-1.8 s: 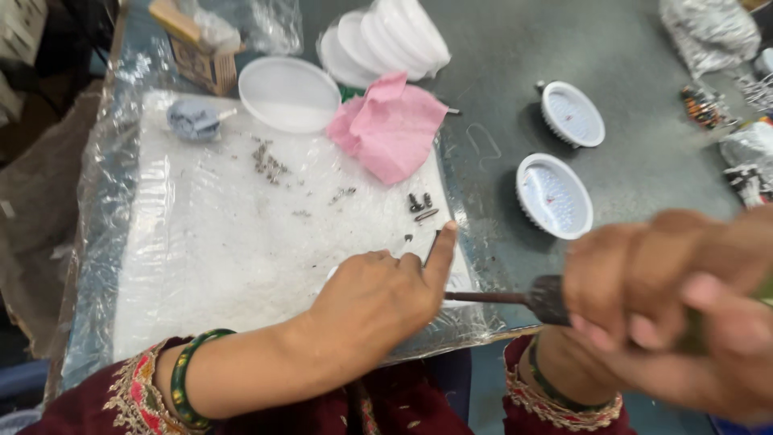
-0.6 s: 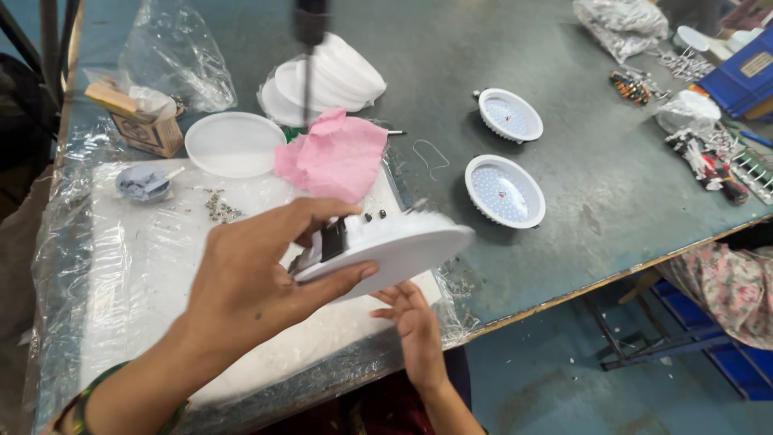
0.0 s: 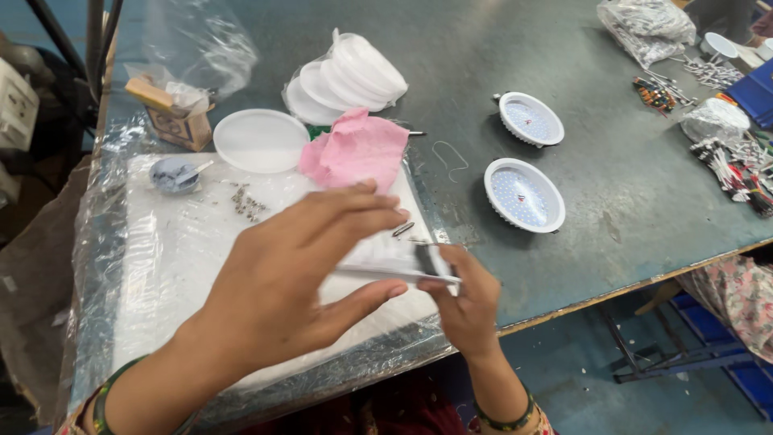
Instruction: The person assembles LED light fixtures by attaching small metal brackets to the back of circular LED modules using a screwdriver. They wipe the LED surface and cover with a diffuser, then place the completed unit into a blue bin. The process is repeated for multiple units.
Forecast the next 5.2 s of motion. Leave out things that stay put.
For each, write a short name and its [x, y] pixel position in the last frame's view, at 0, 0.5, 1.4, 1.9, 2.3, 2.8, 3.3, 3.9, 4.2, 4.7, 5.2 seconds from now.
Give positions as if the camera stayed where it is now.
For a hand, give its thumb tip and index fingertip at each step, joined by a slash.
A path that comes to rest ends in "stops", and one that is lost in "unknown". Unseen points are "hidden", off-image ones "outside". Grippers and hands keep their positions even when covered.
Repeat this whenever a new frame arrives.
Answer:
round white LED light fixture: [380, 260] [364, 274] [376, 296] [354, 321] [348, 321] [357, 308] [369, 303] [370, 306] [369, 307] [365, 305] [360, 306]
left hand: [392, 296]/[389, 215] [380, 300]/[378, 242] [406, 306]/[430, 242] [409, 357]/[421, 297] [402, 351]/[412, 287] [379, 328]/[407, 261] [377, 323]/[411, 255] [387, 321]/[411, 252] [387, 322]/[408, 252] stops
right hand: [425, 274]/[439, 252] [382, 292]/[397, 254] [456, 255]/[448, 261] [351, 231]/[346, 226] [299, 238]/[293, 234] [441, 226]/[435, 226] [452, 308]/[446, 304] [424, 326]/[422, 323] [421, 326]/[422, 323] [417, 327]/[419, 321] [420, 325]/[419, 317]

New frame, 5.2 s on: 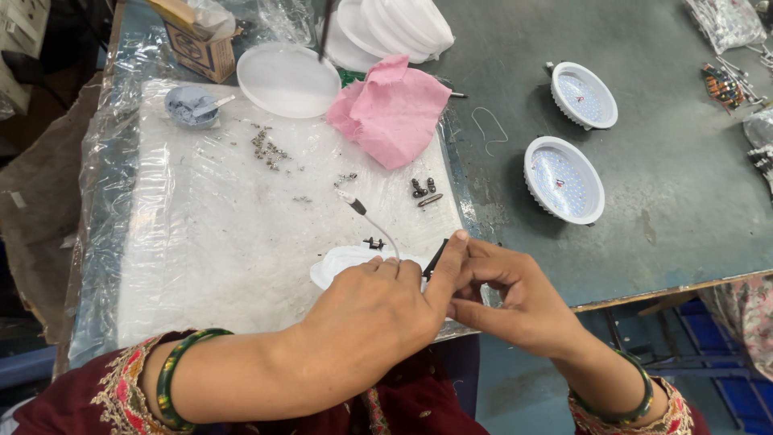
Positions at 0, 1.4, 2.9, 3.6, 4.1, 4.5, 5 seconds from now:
green electric screwdriver: [326, 27] [326, 27] [326, 27] [684, 92] [697, 293] [676, 290] [655, 281]
left hand: [418, 306]/[450, 233] [412, 297]/[444, 222] [407, 296]/[450, 232] [399, 296]/[447, 229] stops
right hand: [452, 313]/[452, 305] [449, 297]/[448, 285] [466, 30]/outside [637, 102]/[619, 95] outside/[748, 267] outside/[719, 270] outside/[694, 267]

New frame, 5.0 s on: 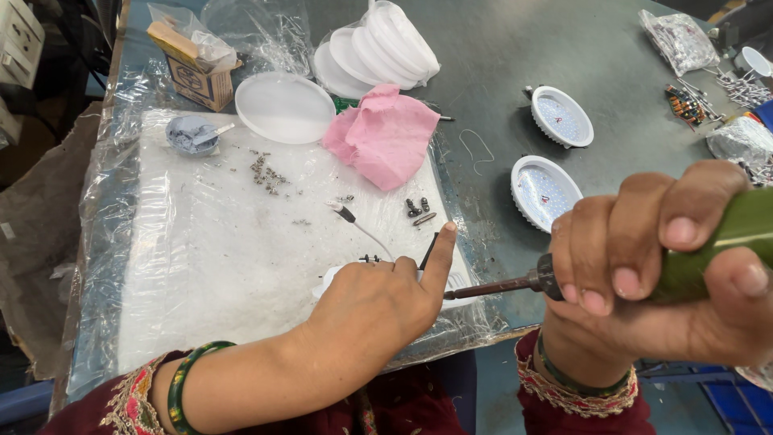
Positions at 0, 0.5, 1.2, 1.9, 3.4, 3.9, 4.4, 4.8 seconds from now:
green electric screwdriver: [640, 262] [633, 275] [603, 300] [576, 289] outside stops
round white LED light fixture: [396, 286] [390, 286] [392, 281] [384, 284] [413, 280] [475, 208] [375, 320] outside
left hand: [402, 296]/[445, 226] [409, 299]/[449, 233] [406, 292]/[445, 222] [410, 292]/[441, 223] [361, 191]/[366, 188] [356, 211]/[356, 198] [309, 333]/[318, 292] outside
right hand: [753, 269]/[673, 253] [696, 302]/[657, 265] [728, 339]/[676, 295] [634, 297]/[613, 280] [476, 262]/[446, 263] [504, 237]/[489, 226] [459, 281]/[433, 261] [388, 278]/[380, 269]

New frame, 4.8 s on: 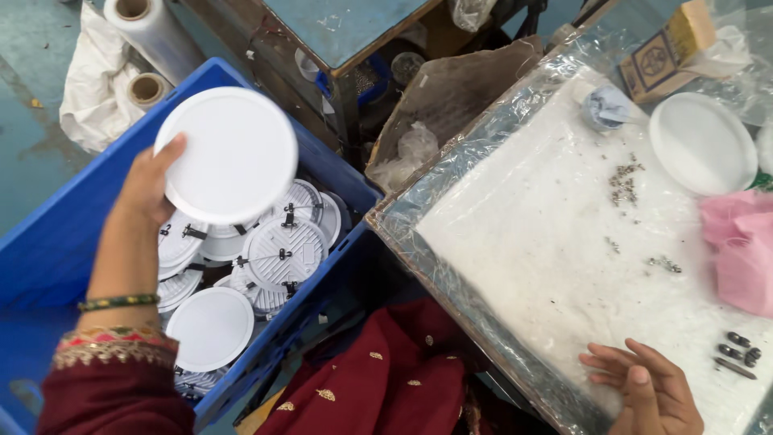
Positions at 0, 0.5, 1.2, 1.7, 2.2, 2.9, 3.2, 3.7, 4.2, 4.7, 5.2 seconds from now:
round white LED light fixture: [226, 155] [268, 193] hidden hidden hidden hidden hidden hidden hidden hidden hidden
round white LED light fixture: outside outside outside outside outside [705, 375] [710, 385] stops
translucent white diffuser disc: [703, 144] [703, 144] [703, 144] [703, 144] [703, 144] [703, 144] [703, 144] [683, 167] outside outside outside
left hand: [187, 142]/[198, 141] [252, 190]/[250, 195] [498, 150]/[486, 130] [719, 268]/[751, 250] [708, 224]/[728, 208] [705, 239]/[717, 224] [695, 211]/[703, 195] [661, 219]/[671, 214] [772, 352]/outside [735, 399]/[746, 415] [767, 315]/outside
right hand: [639, 367]/[631, 350] [602, 356]/[601, 341] outside outside outside [588, 421]/[638, 419] outside outside outside outside outside

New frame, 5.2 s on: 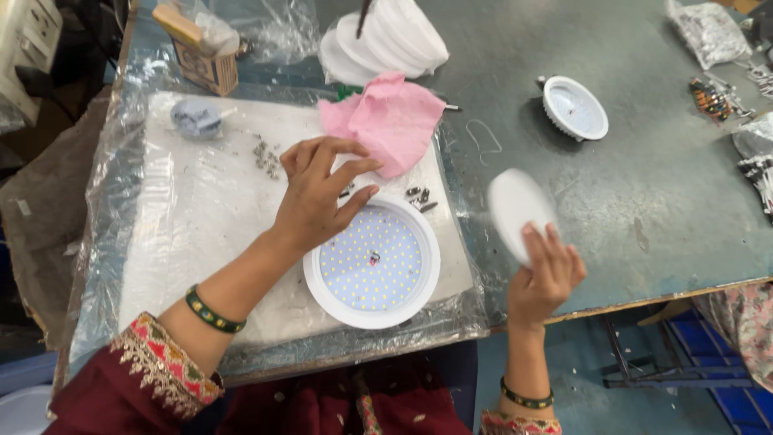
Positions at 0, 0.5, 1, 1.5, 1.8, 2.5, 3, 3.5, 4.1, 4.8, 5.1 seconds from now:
translucent white diffuser disc: [523, 217] [480, 200] [427, 194] [417, 191] [416, 197] [385, 228] [385, 233] [381, 260] [380, 259] [378, 264] [383, 272]
left hand: [373, 190]/[375, 166] [379, 208]/[378, 159] [355, 175]/[370, 158] [349, 168]/[363, 153] [347, 169]/[361, 160] [359, 185]/[368, 181] [359, 188]/[364, 182] [358, 215]/[362, 202] [358, 212]/[362, 203] [356, 253]/[362, 211] [353, 192]/[348, 174]
right hand: [526, 245]/[517, 227] [510, 220]/[521, 201] [507, 227]/[475, 182] [490, 221]/[456, 185] [484, 225]/[461, 186] [429, 257]/[427, 190] [420, 283]/[429, 197] [421, 318]/[417, 219] [420, 316]/[415, 221] [410, 313]/[410, 222] [345, 310]/[371, 220]

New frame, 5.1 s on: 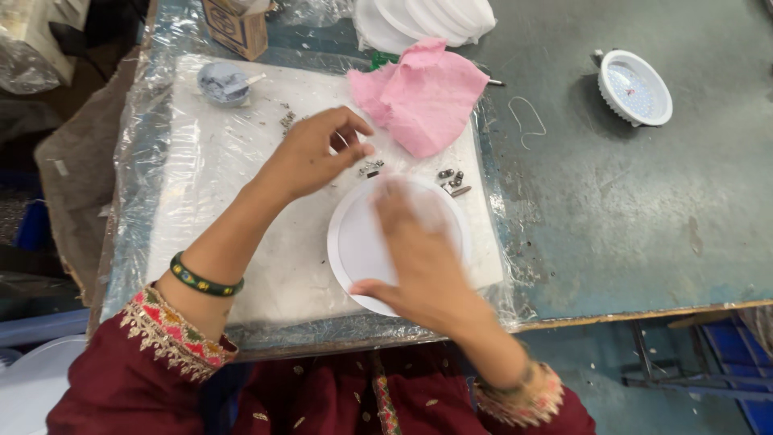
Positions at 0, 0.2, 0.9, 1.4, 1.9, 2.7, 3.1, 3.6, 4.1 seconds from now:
pink cloth: [420, 97] [420, 97] [599, 9] [366, 228] [365, 182] [472, 268] [431, 221] [444, 223] [428, 225]
left hand: [371, 156]/[367, 136] [370, 164]/[365, 152] [366, 181]/[359, 172] [360, 186]/[360, 174] [360, 182]/[363, 174] [366, 182]/[362, 178] stops
right hand: [357, 285]/[390, 190] [355, 269]/[374, 194] [645, 65]/[634, 58] [365, 310]/[359, 227] [349, 285]/[345, 201] [502, 286]/[502, 272] [431, 238]/[421, 217] [445, 225]/[440, 211] [423, 233]/[421, 223]

